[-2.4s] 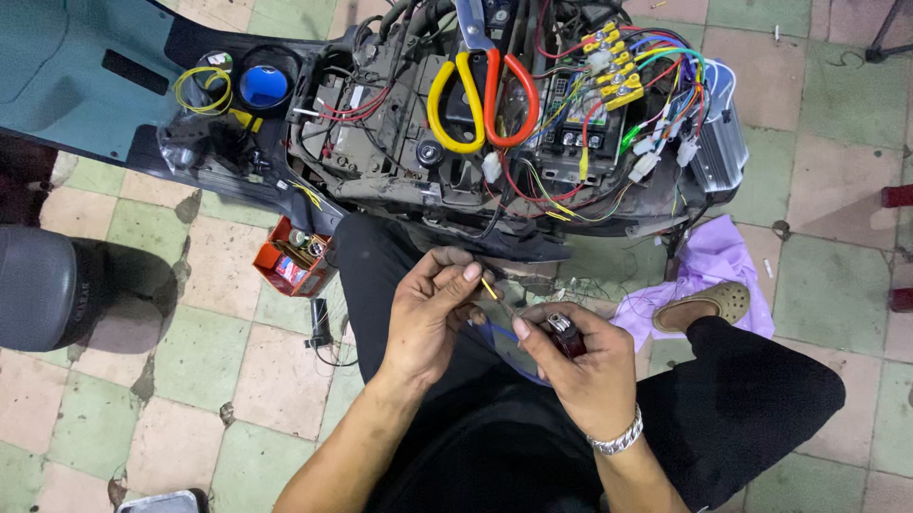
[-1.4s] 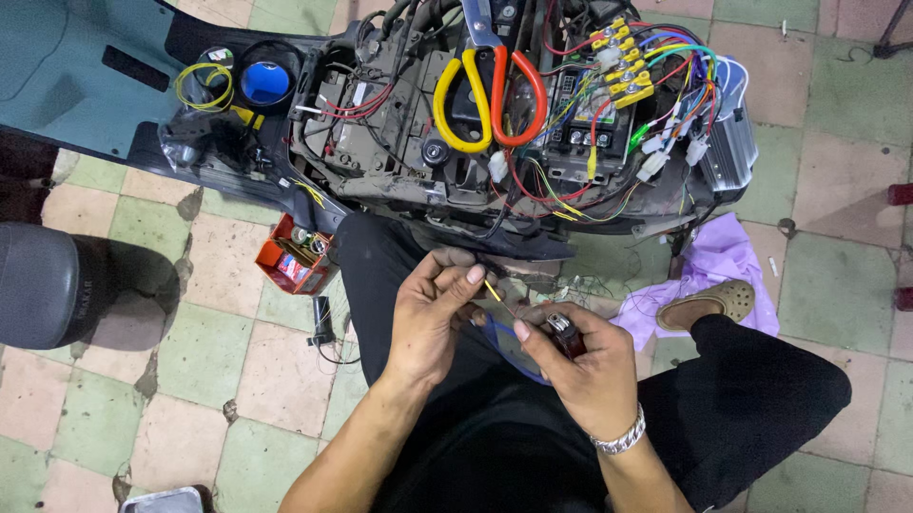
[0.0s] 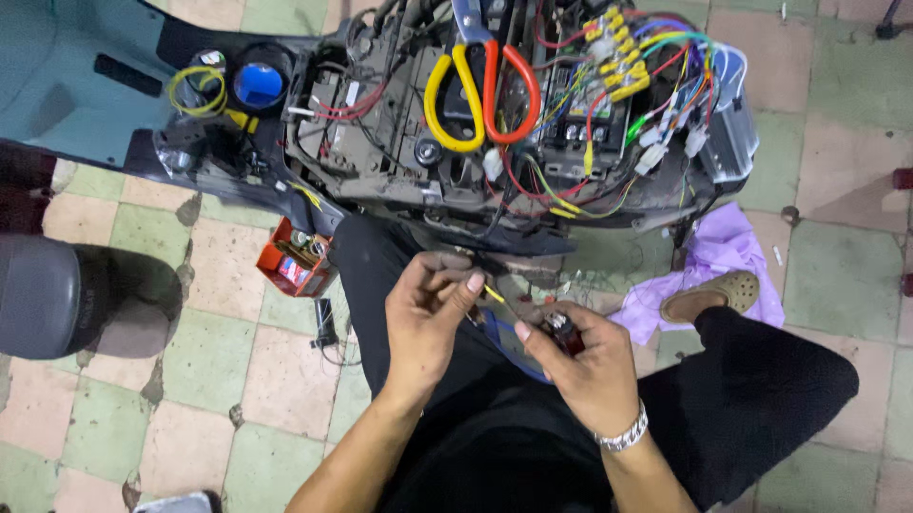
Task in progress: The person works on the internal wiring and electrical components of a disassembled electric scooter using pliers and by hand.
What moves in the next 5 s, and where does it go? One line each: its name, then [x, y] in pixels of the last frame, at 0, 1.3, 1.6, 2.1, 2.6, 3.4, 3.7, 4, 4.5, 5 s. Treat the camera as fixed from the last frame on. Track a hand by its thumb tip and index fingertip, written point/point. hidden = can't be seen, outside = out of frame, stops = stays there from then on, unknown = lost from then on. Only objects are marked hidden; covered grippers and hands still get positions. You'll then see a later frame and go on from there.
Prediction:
red lighter: [564, 332] [570, 333] [612, 207] [639, 131] [595, 143] stops
scissors with yellow and orange handles: [479, 71] [479, 71] [479, 71] [479, 71] [479, 71] [754, 245] [689, 188] [686, 177] [691, 184] [678, 178]
thin wire with yellow sleeve: [495, 295] [535, 318] [498, 296] [501, 301] [509, 302] [626, 254] [624, 261] [612, 270] [632, 242] [630, 227]
left hand: [474, 281]/[465, 265] [496, 274]/[495, 271] [495, 277]/[494, 277] [501, 289]/[502, 288] [505, 287]/[504, 287] [634, 253]/[623, 257] [634, 257]/[635, 255] [619, 267]/[625, 265] [649, 244]/[636, 231] [650, 224]/[644, 202]
right hand: [521, 330]/[527, 325] [541, 333]/[540, 316] [593, 202]/[622, 149] [623, 142]/[640, 109] [609, 122]/[619, 94] [699, 226]/[738, 218] [669, 187]/[703, 170] [660, 189]/[696, 163] [666, 200]/[704, 172] [672, 196]/[691, 171]

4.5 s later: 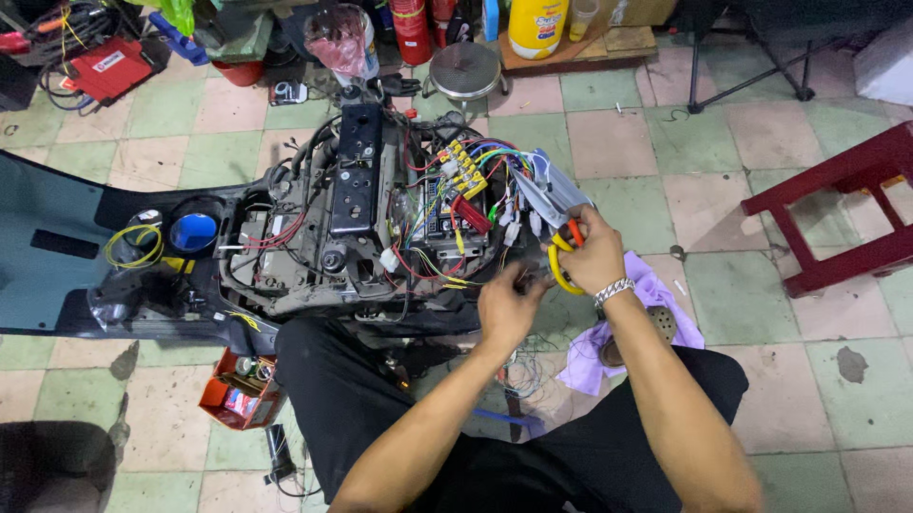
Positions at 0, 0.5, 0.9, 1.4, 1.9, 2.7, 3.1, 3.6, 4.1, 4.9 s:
scissors with yellow and orange handles: [561, 232] [553, 230] [549, 234] [570, 236] [580, 266] [592, 340] [584, 324] [583, 322] [581, 321] [592, 333]
thin wire with yellow sleeve: [529, 285] [529, 274] [528, 273] [525, 278] [541, 285] [547, 269] [537, 270] [536, 267] [536, 265] [541, 272]
left hand: [542, 284]/[531, 276] [543, 269]/[535, 253] [542, 273]/[535, 248] [531, 276]/[525, 272] [538, 302]/[531, 278] [543, 274]/[544, 262] [543, 275]/[540, 269] [542, 273]/[535, 269] [541, 271]/[534, 267] [566, 293]/[520, 286]
right hand: [547, 247]/[568, 222] [553, 244]/[560, 223] [541, 241]/[562, 223] [549, 254]/[563, 228] [553, 273]/[560, 260] [565, 338]/[586, 319] [559, 327]/[589, 303] [561, 323]/[591, 300] [562, 318]/[589, 298] [569, 326]/[580, 311]

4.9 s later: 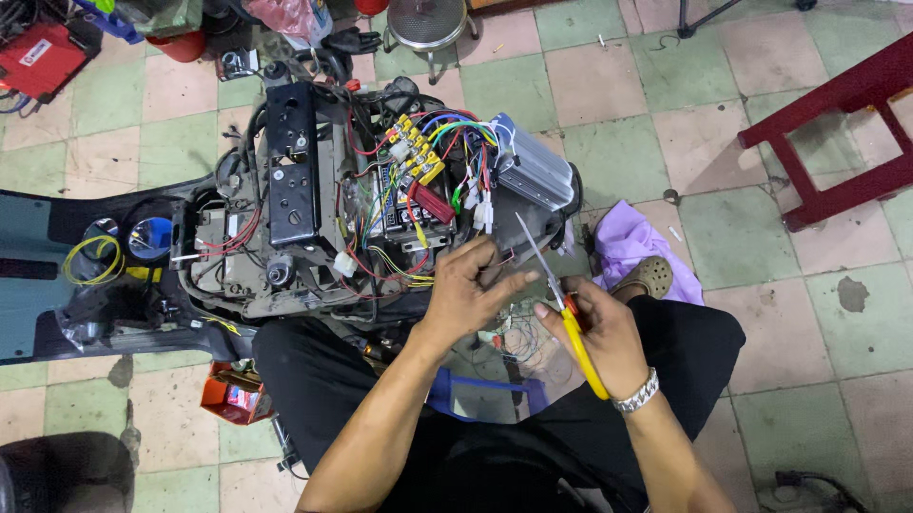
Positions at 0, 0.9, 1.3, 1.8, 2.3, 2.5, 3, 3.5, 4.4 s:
scissors with yellow and orange handles: [568, 313] [541, 262] [564, 244] [498, 220] [310, 185] [301, 187] [296, 194] stops
thin wire with yellow sleeve: [502, 261] [504, 254] [500, 253] [477, 238] [486, 243] [484, 242] [479, 256] stops
left hand: [531, 281]/[481, 279] [498, 259]/[497, 263] [500, 250]/[489, 261] [476, 247]/[479, 240] [489, 247]/[488, 237] [491, 246]/[488, 232] [483, 252]/[453, 254] [451, 248]/[460, 253] [469, 257]/[469, 249]
right hand: [540, 312]/[552, 293] [517, 265]/[538, 230] [569, 241]/[586, 213] [485, 244]/[503, 184] [287, 205]/[293, 167] [281, 209]/[292, 174] [495, 271]/[492, 246] [498, 250]/[496, 241] [488, 259]/[486, 247]

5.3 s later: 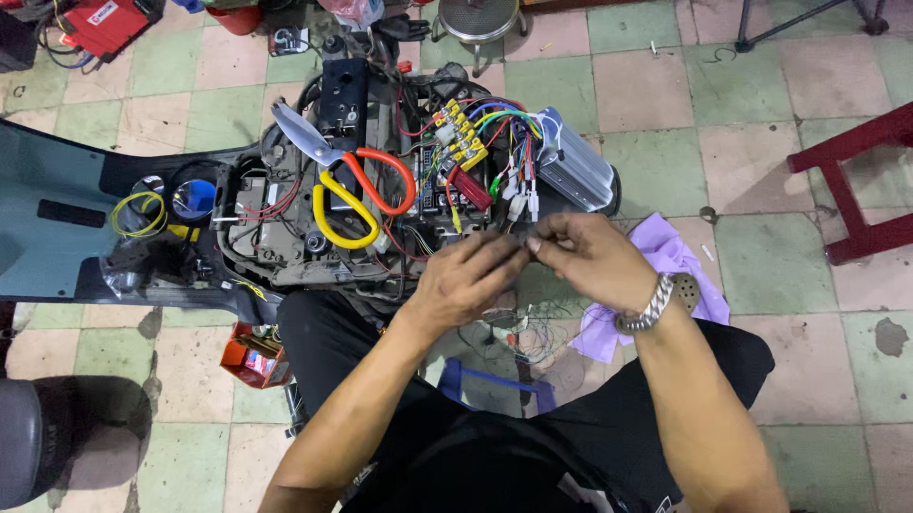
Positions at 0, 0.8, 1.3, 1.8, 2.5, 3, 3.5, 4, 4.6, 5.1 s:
thin wire with yellow sleeve: [525, 245] [522, 248] [518, 247] [518, 247] [522, 249] [518, 255] [511, 259] [507, 269] stops
left hand: [515, 290]/[528, 253] [512, 278]/[508, 256] [511, 257]/[502, 249] [508, 259]/[513, 241] [513, 251]/[509, 244] [511, 259]/[503, 251] [506, 263]/[500, 253] [496, 278]/[500, 254] [492, 272]/[498, 279] [491, 288]/[492, 266]
right hand: [531, 248]/[529, 253] [531, 253]/[538, 241] [531, 255]/[528, 243] [529, 250]/[528, 239] [526, 254]/[544, 225] [525, 257]/[525, 230] [515, 270]/[516, 259] [515, 279]/[514, 268] stops

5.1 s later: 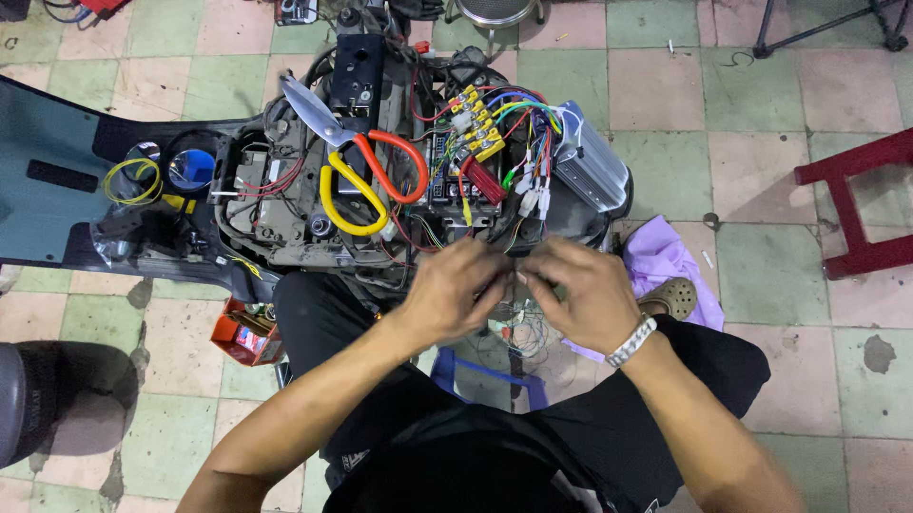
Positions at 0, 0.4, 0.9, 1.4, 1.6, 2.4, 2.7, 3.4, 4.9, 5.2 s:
thin wire with yellow sleeve: [515, 272] [520, 274] [510, 270] [509, 288] [517, 304] [528, 325] [526, 328] [537, 330] [525, 296] [527, 296]
left hand: [503, 290]/[507, 267] [498, 298]/[505, 266] [503, 282]/[498, 267] [506, 289]/[502, 296] [511, 301]/[513, 309] [528, 330]/[527, 323] [530, 324]/[523, 326] [510, 318]/[518, 319] [529, 310]/[525, 302] [528, 310]/[523, 306]
right hand: [526, 281]/[527, 266] [532, 280]/[531, 265] [527, 279]/[525, 266] [524, 313]/[530, 281] [520, 319]/[521, 302] [528, 341]/[516, 342] [523, 345]/[514, 348] [543, 333]/[530, 330] [512, 341]/[507, 337] [515, 336]/[511, 334]

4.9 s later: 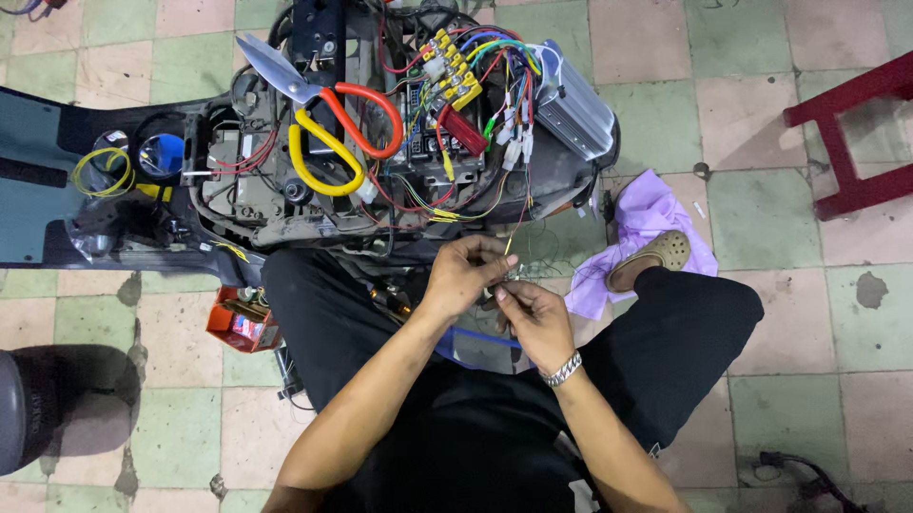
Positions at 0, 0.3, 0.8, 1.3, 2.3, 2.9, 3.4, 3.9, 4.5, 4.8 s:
thin wire with yellow sleeve: [508, 248] [510, 248] [508, 249] [509, 252] [502, 245] [500, 242] [504, 241] [502, 239] [495, 232] [493, 228]
left hand: [512, 260]/[509, 253] [512, 261]/[507, 258] [510, 259]/[507, 263] [508, 262]/[508, 260] [502, 253]/[493, 250] [497, 250]/[492, 239] [499, 248]/[495, 238] [499, 245]/[496, 238] [486, 240]/[482, 227] [484, 240]/[482, 223]
right hand: [499, 294]/[493, 291] [500, 288]/[497, 288] [496, 294]/[494, 292] [501, 284]/[495, 284] [509, 230]/[511, 233] [513, 227]/[518, 232] [511, 230]/[516, 228] [508, 229]/[514, 225] [512, 237]/[505, 220] [505, 238]/[505, 218]

